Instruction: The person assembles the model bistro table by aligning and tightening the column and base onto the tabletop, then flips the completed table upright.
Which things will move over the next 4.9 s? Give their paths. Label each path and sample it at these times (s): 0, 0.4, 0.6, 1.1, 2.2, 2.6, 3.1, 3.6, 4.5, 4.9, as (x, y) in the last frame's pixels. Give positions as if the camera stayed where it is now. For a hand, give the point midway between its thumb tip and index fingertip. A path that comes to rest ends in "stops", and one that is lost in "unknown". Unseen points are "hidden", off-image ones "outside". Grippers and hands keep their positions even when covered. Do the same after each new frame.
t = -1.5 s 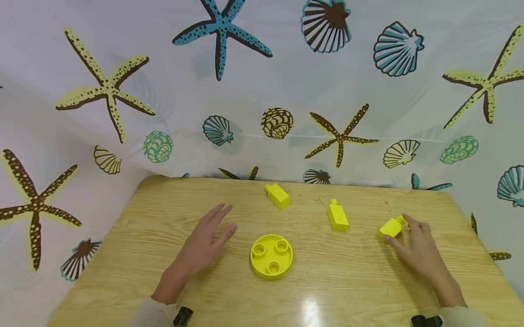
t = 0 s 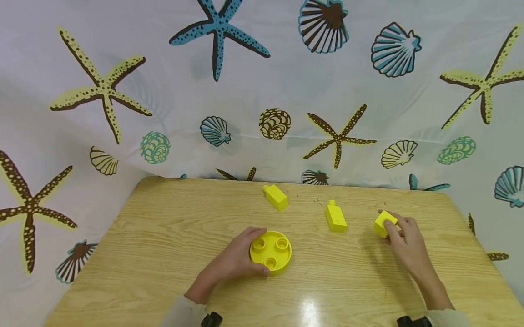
yellow block leg with threaded tip: (385, 224) (375, 224) (373, 224) (363, 222) (325, 217) (313, 219) (300, 228) (297, 233) stops
right hand: (357, 210) (352, 209) (350, 210) (343, 206) (307, 205) (296, 208) (285, 214) (280, 219) stops

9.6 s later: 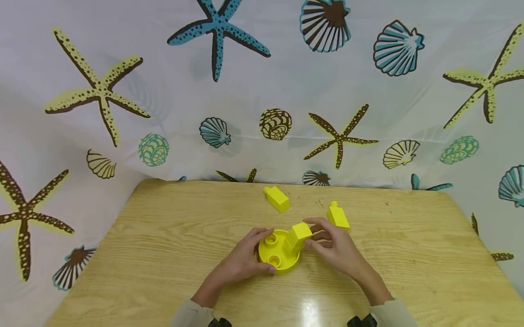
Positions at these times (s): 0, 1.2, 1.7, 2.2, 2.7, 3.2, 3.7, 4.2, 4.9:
yellow block leg with threaded tip: (298, 237) (295, 242) (293, 241) (290, 242) (291, 242) (287, 239) (289, 235) (293, 234) (297, 237)
right hand: (287, 225) (281, 231) (279, 235) (276, 236) (274, 233) (275, 230) (271, 226) (279, 223) (282, 228)

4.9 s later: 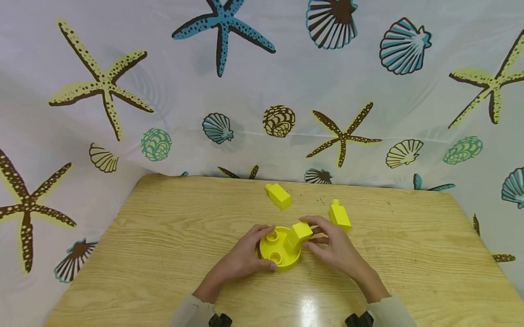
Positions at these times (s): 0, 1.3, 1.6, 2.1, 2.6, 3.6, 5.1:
round yellow tabletop with three sockets: (280, 249) (280, 248) (280, 248) (280, 249) (280, 249) (288, 247) (286, 236)
yellow block leg with threaded tip: (299, 234) (301, 235) (300, 235) (301, 234) (300, 235) (302, 235) (277, 238)
left hand: (262, 236) (262, 236) (262, 236) (262, 236) (262, 236) (291, 224) (271, 230)
right hand: (284, 225) (283, 227) (283, 228) (283, 227) (284, 225) (320, 209) (319, 205)

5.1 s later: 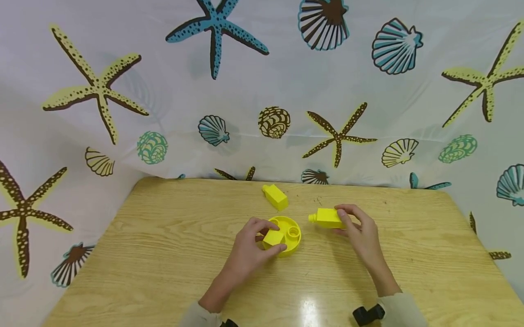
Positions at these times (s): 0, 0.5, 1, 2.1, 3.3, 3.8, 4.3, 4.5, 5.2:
yellow block leg with threaded tip: (329, 218) (321, 217) (312, 224) (304, 234) (302, 239) (301, 238) (298, 237) stops
left hand: (267, 231) (258, 223) stops
right hand: (315, 205) (307, 210) (299, 213) (286, 224) (290, 225) (289, 226) (284, 228) stops

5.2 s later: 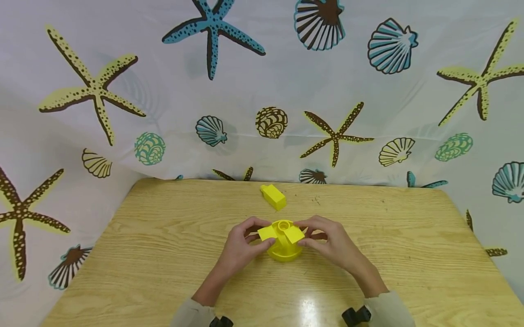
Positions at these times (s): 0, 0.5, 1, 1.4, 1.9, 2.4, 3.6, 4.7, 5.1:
right hand: (279, 226) (280, 225) (275, 222) (280, 219) (283, 221) (291, 224) (283, 229) (283, 230) (284, 224)

